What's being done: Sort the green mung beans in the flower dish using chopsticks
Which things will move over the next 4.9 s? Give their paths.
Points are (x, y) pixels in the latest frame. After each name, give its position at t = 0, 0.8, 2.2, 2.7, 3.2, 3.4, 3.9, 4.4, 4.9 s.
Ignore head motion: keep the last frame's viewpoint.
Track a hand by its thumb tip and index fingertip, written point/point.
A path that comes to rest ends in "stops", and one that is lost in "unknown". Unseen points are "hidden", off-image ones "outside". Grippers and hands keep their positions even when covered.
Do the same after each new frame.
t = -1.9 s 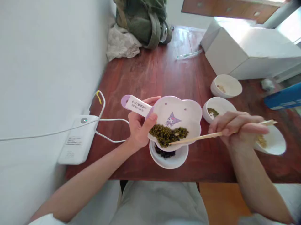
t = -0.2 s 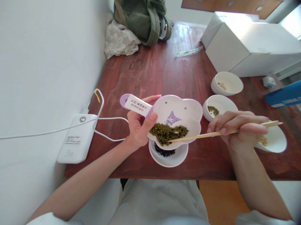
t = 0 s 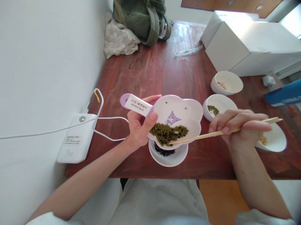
white and purple flower-shaped dish with handle: (174, 121) (170, 116) (173, 119) stops
pair of wooden chopsticks: (225, 132) (235, 118) (220, 133) (232, 131) (223, 134) (228, 135) (227, 136) (235, 136) (236, 134)
left hand: (157, 115)/(161, 98) (150, 106)/(154, 96) (154, 110)/(159, 99) (155, 112)/(160, 100) (156, 110)/(159, 98) (155, 111)/(159, 99) (155, 112)/(158, 101) (154, 111)/(156, 98) (155, 112)/(159, 100)
right hand: (273, 127)/(223, 136) outside/(242, 122) (271, 135)/(220, 137) (285, 136)/(228, 136) (266, 141)/(219, 139) (280, 146)/(224, 141) (272, 147)/(220, 142) (294, 145)/(230, 141) (292, 136)/(231, 137)

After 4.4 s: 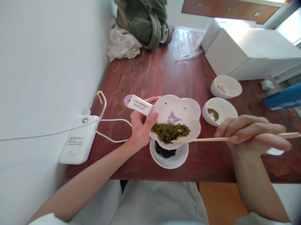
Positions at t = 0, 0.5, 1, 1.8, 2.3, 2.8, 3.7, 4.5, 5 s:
pair of wooden chopsticks: (234, 139) (235, 137) (230, 137) (227, 136) (225, 134) (221, 134) stops
left hand: (156, 113)/(158, 100) (157, 114)/(160, 102) (158, 116)/(160, 103) (158, 116)/(161, 104) (158, 116)/(160, 103) (158, 115)/(160, 101) (154, 115)/(156, 100) (152, 116)/(152, 98) (153, 114)/(153, 98)
right hand: (290, 148)/(229, 143) (287, 140)/(231, 140) (282, 142)/(227, 141) (276, 131)/(226, 140) (266, 133)/(220, 137) (265, 126)/(221, 136) (261, 125)/(220, 136) (259, 125)/(220, 136) (257, 129)/(217, 136)

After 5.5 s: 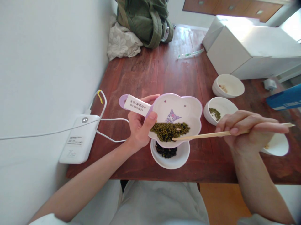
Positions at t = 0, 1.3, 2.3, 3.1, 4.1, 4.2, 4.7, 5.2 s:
pair of wooden chopsticks: (231, 133) (223, 134) (224, 137) (222, 132) (224, 135) (225, 135) (228, 135) (232, 135)
left hand: (155, 114)/(156, 99) (160, 116)/(161, 101) stops
right hand: (289, 127)/(231, 138) (262, 132)/(220, 139) (269, 137)/(223, 141) (266, 127)/(222, 135) (272, 131)/(224, 139) (274, 130)/(225, 139) (281, 136)/(225, 140) (281, 131)/(230, 139)

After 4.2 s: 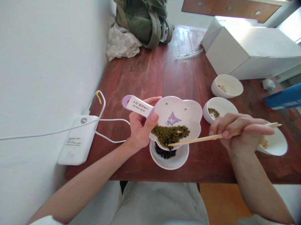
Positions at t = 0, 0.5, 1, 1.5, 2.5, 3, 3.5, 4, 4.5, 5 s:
white and purple flower-shaped dish with handle: (174, 122) (174, 122) (174, 122) (174, 122) (175, 122) (174, 121) (174, 122) (174, 121) (172, 121) (168, 122)
pair of wooden chopsticks: (224, 136) (227, 135) (231, 135) (234, 135) (227, 135) (222, 134) (220, 134) (220, 135) (227, 136) (243, 130)
left hand: (158, 117)/(160, 101) (158, 117)/(161, 102) (158, 118)/(159, 100) (158, 119)/(159, 100) (159, 118)/(160, 101) (158, 118)/(160, 102) (158, 118)/(162, 102) (157, 115)/(160, 102) (154, 113)/(155, 99) (150, 108)/(151, 100)
right hand: (272, 130)/(223, 139) (279, 136)/(224, 140) (279, 130)/(229, 139) (295, 133)/(233, 142) (277, 131)/(225, 141) (271, 126)/(222, 139) (264, 126)/(220, 137) (267, 126)/(222, 138) (273, 142)/(224, 144) (293, 135)/(236, 137)

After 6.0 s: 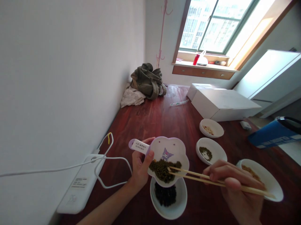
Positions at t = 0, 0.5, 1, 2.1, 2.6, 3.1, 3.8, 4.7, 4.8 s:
pair of wooden chopsticks: (217, 182) (226, 190) (257, 131) (226, 196) (230, 189) (225, 176) (207, 164) (218, 176) (224, 173)
left hand: (153, 150)/(153, 139) (153, 150)/(154, 139) (154, 147)/(154, 139) (155, 152)/(155, 141) (153, 150)/(155, 141) (153, 150)/(154, 145) (156, 151)/(157, 141) stops
right hand: (231, 186)/(212, 185) (237, 188)/(217, 193) (273, 123)/(254, 130) (215, 192)/(208, 195) (217, 182)/(214, 191) (212, 164)/(208, 179) (229, 153)/(210, 166) (246, 186)/(218, 183) (256, 180)/(226, 180)

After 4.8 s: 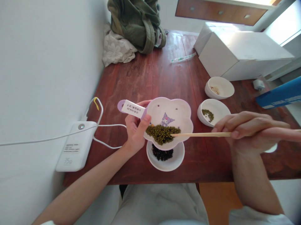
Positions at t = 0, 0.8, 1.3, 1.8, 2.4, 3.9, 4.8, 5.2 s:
pair of wooden chopsticks: (234, 134) (226, 137) (217, 135) (222, 136) (217, 134) (222, 136) (216, 135) (212, 133)
left hand: (150, 116)/(151, 106) (150, 117)/(150, 106) (149, 118)/(150, 106) (149, 118)/(151, 105) (150, 118)/(151, 105) (151, 120)/(152, 106) (149, 120)/(150, 106) (146, 121)/(145, 104)
right hand: (292, 143)/(232, 141) (265, 143)/(223, 143) (255, 131)/(216, 139) (262, 135)/(220, 142) (262, 127)/(215, 139) (276, 131)/(219, 142) (259, 123)/(214, 138) (250, 119)/(211, 135)

